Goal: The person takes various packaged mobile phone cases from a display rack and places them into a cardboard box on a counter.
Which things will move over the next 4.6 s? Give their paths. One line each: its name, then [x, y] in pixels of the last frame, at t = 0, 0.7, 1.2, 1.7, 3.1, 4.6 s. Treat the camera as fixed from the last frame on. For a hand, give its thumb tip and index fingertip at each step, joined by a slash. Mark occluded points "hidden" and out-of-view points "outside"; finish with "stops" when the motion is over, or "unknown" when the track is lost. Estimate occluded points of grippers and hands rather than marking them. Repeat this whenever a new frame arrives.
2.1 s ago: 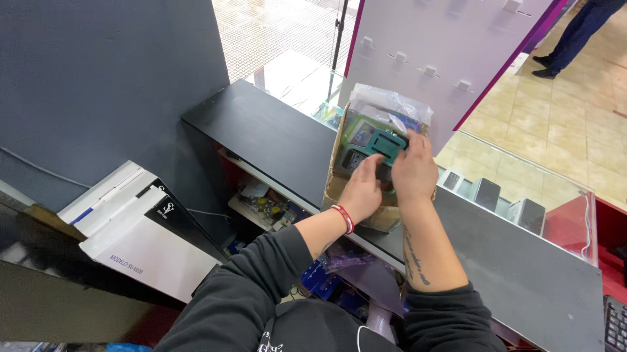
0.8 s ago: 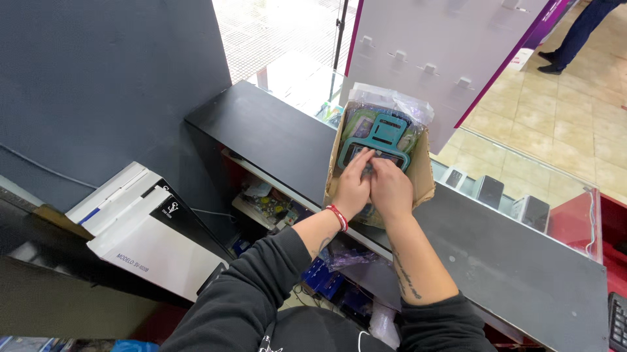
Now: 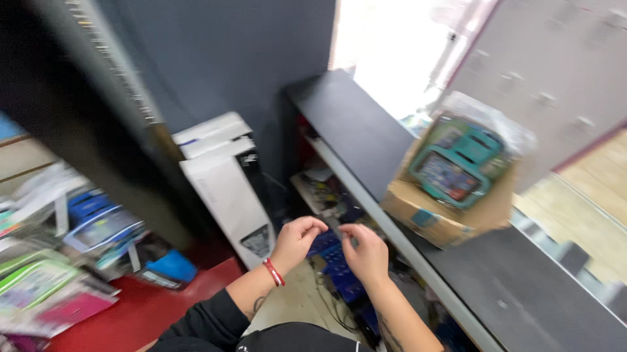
dark blue armband phone case packet: [101, 225] [101, 225] [101, 225] [93, 214] [96, 235] [207, 253]
left hand: [317, 228]/[327, 228] [92, 298]/[104, 291] outside/[5, 297] [37, 239]/[41, 216] [64, 225]/[62, 226] [175, 248]/[168, 251]
right hand: [345, 236]/[338, 231] [147, 279]/[140, 276] [58, 262]/[53, 243] [68, 232]/[61, 212] [64, 237]/[70, 215] [216, 246]/[230, 225]

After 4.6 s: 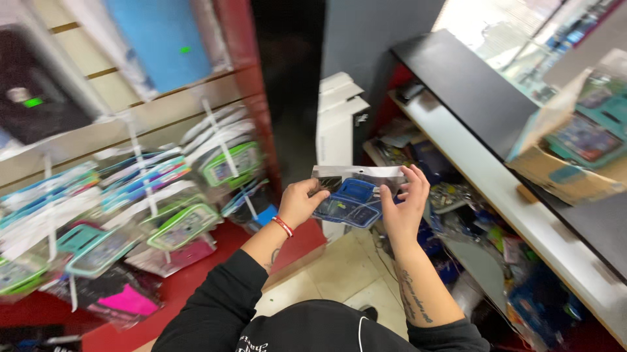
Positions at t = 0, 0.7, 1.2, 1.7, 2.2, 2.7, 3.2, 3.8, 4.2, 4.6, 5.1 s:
dark blue armband phone case packet: [355, 198] [512, 203] outside [608, 134] [599, 128] [583, 131] [597, 126] [606, 120] stops
left hand: [326, 193]/[320, 195] [499, 183]/[494, 181] [610, 107]/[611, 105] [579, 116]/[582, 108] [591, 143]/[600, 96] [571, 159]/[562, 143] [592, 150]/[586, 155] [472, 183]/[470, 193] [351, 194]/[357, 203] [235, 211]/[246, 207] [205, 185]/[207, 177]
right hand: [384, 188]/[403, 169] [549, 210]/[560, 203] outside [561, 164]/[574, 148] [556, 164]/[564, 155] [545, 171]/[554, 158] [554, 173]/[561, 162] [486, 203]/[480, 198] [401, 197]/[396, 197] [297, 196]/[288, 191] [238, 156]/[228, 142]

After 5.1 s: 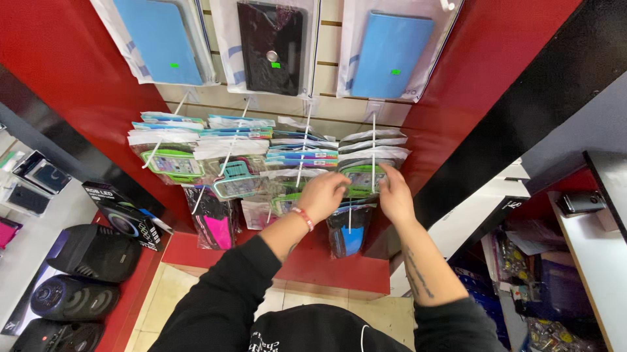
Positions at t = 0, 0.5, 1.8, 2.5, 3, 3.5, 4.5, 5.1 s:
green armband phone case packet: [362, 177] [367, 176] [388, 217] [551, 317] outside outside outside outside
left hand: [344, 189]/[348, 183] [359, 175]/[365, 158] [368, 199]/[372, 184] [538, 287]/[543, 284] outside outside outside outside
right hand: [383, 180]/[380, 164] [375, 167]/[376, 153] [417, 209]/[410, 205] [605, 343]/outside outside outside outside outside

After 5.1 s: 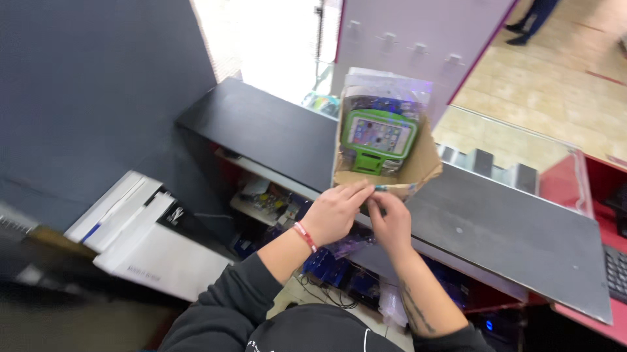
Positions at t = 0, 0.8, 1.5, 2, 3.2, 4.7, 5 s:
grey armband phone case packet: outside outside outside outside outside [403, 123] [395, 127]
left hand: [359, 207]/[373, 186] [133, 340]/[141, 326] outside outside outside [372, 115]/[364, 86] [365, 121]/[359, 87]
right hand: [369, 199]/[366, 197] [238, 273]/[224, 257] outside outside outside [387, 170]/[385, 151] [379, 164]/[377, 147]

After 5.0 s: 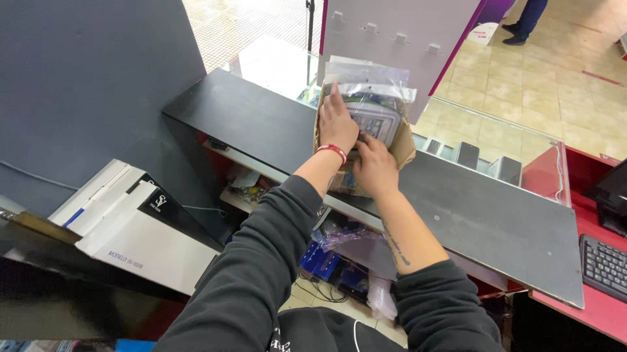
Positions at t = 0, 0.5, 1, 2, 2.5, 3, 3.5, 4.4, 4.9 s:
grey armband phone case packet: [370, 122] [357, 122] [359, 125] [350, 128] stops
left hand: [343, 117]/[336, 83] [354, 149]/[353, 145] [349, 155]/[354, 144] [154, 306]/[158, 302] outside outside outside outside outside
right hand: [358, 159]/[356, 143] [355, 163]/[351, 147] [353, 158]/[353, 145] [217, 260]/[202, 272] outside outside outside outside outside/[92, 348]

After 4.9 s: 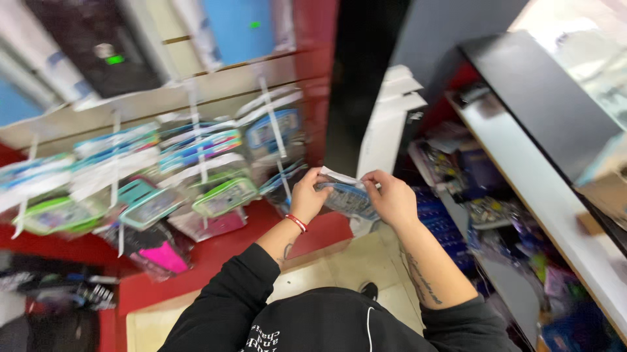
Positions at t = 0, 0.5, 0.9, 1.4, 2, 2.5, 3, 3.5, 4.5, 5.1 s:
light blue armband phone case packet: [348, 198] [485, 212] outside outside outside outside outside outside hidden hidden
left hand: [331, 189]/[329, 173] [469, 190]/[475, 183] outside outside outside outside outside outside [322, 175]/[331, 168] [264, 123]/[266, 106]
right hand: [367, 185]/[366, 182] [529, 206]/[525, 202] outside outside outside outside outside outside [348, 183]/[340, 178] [285, 154]/[279, 149]

